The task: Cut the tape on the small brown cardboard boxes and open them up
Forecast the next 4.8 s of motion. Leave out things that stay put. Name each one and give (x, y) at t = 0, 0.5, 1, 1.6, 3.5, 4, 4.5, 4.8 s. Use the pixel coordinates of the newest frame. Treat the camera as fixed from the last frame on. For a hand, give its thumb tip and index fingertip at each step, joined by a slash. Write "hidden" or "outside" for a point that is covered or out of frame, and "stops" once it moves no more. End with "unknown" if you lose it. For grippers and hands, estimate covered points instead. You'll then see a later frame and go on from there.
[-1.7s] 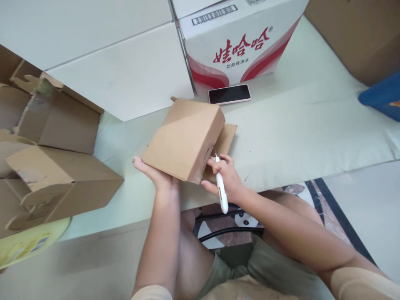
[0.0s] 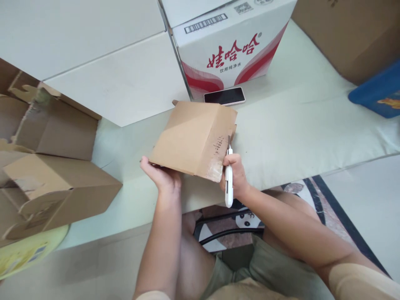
small brown cardboard box: (194, 140) (193, 141) (197, 146) (190, 155) (180, 168) (165, 167) (178, 133) (203, 97)
white utility knife: (241, 170) (254, 162) (247, 155) (259, 144) (259, 141) (249, 148) (264, 145) (271, 148)
left hand: (141, 154)/(158, 143) (140, 153)/(158, 144) (142, 154)/(154, 160) unknown

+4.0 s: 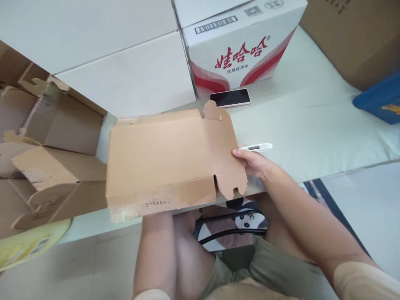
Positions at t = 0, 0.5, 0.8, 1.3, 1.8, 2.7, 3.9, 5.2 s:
small brown cardboard box: (175, 163) (187, 130) (213, 95) (292, 69) (328, 69) (340, 44) stops
small brown cardboard box: (56, 185) (56, 185) (56, 185) (56, 185) (56, 185) (56, 185) (44, 191) (204, 184)
white utility knife: (255, 148) (269, 146) (277, 148) (319, 146) (355, 157) (315, 87) (83, 196) (281, 211)
right hand: (231, 152)/(228, 152) (240, 136)/(238, 134) (251, 131)/(250, 125) (309, 120)/(318, 117) (332, 128)/(345, 131) (298, 88)/(301, 84) (83, 190)/(79, 193) (258, 195)/(252, 185)

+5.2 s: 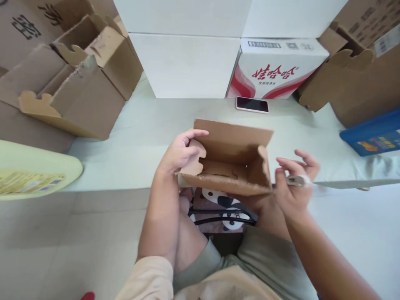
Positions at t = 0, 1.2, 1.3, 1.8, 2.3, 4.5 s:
small brown cardboard box: (228, 160) (225, 138) (224, 138) (198, 129) (196, 132) (209, 139)
white utility knife: (295, 181) (252, 109) (240, 125) (246, 145) (256, 136) (252, 171)
left hand: (197, 150)/(206, 136) (225, 153)/(226, 137) (232, 160)/(234, 140) (206, 144)/(206, 131) (184, 146)/(188, 143) (241, 168)/(228, 157)
right hand: (277, 170)/(274, 163) (238, 116)/(231, 114) (231, 129)/(225, 125) (231, 143)/(232, 142) (231, 143)/(223, 142) (240, 168)/(242, 163)

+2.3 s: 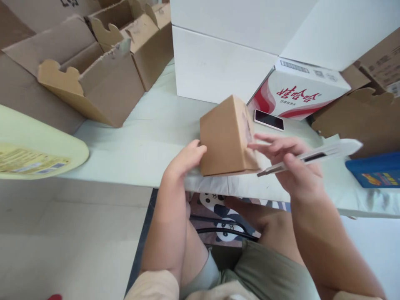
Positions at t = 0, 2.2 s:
small brown cardboard box: (228, 137) (234, 147)
white utility knife: (316, 156) (278, 187)
left hand: (205, 149)/(208, 146) (267, 183)/(252, 168)
right hand: (282, 157)/(266, 154) (266, 182)/(265, 177)

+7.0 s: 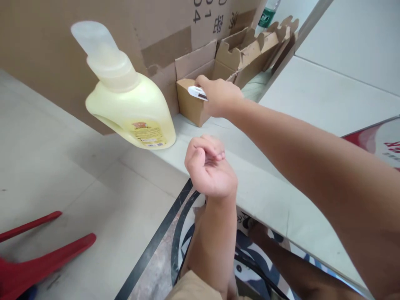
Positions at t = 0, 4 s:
small brown cardboard box: (199, 90) (291, 192)
white utility knife: (198, 93) outside
left hand: (199, 142)/(214, 162) (310, 157)/(302, 174)
right hand: (207, 107)/(198, 95) outside

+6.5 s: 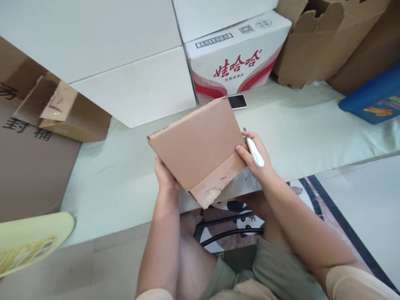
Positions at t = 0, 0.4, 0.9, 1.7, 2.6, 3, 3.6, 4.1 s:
small brown cardboard box: (200, 152) (201, 144) (207, 142) (209, 140) (209, 134) stops
white utility knife: (254, 151) (259, 151) (270, 149) (270, 150) (269, 152) stops
left hand: (161, 149)/(173, 153) (166, 151)/(175, 150) (182, 161)/(183, 147) (188, 165)/(187, 146) (187, 157)/(192, 156) (191, 161)/(191, 159) (190, 163)/(186, 170) (188, 163)/(184, 170)
right hand: (234, 147)/(240, 135) (240, 143)/(242, 137) (251, 141)/(252, 137) (251, 141)/(253, 138) (249, 143)/(251, 140) stops

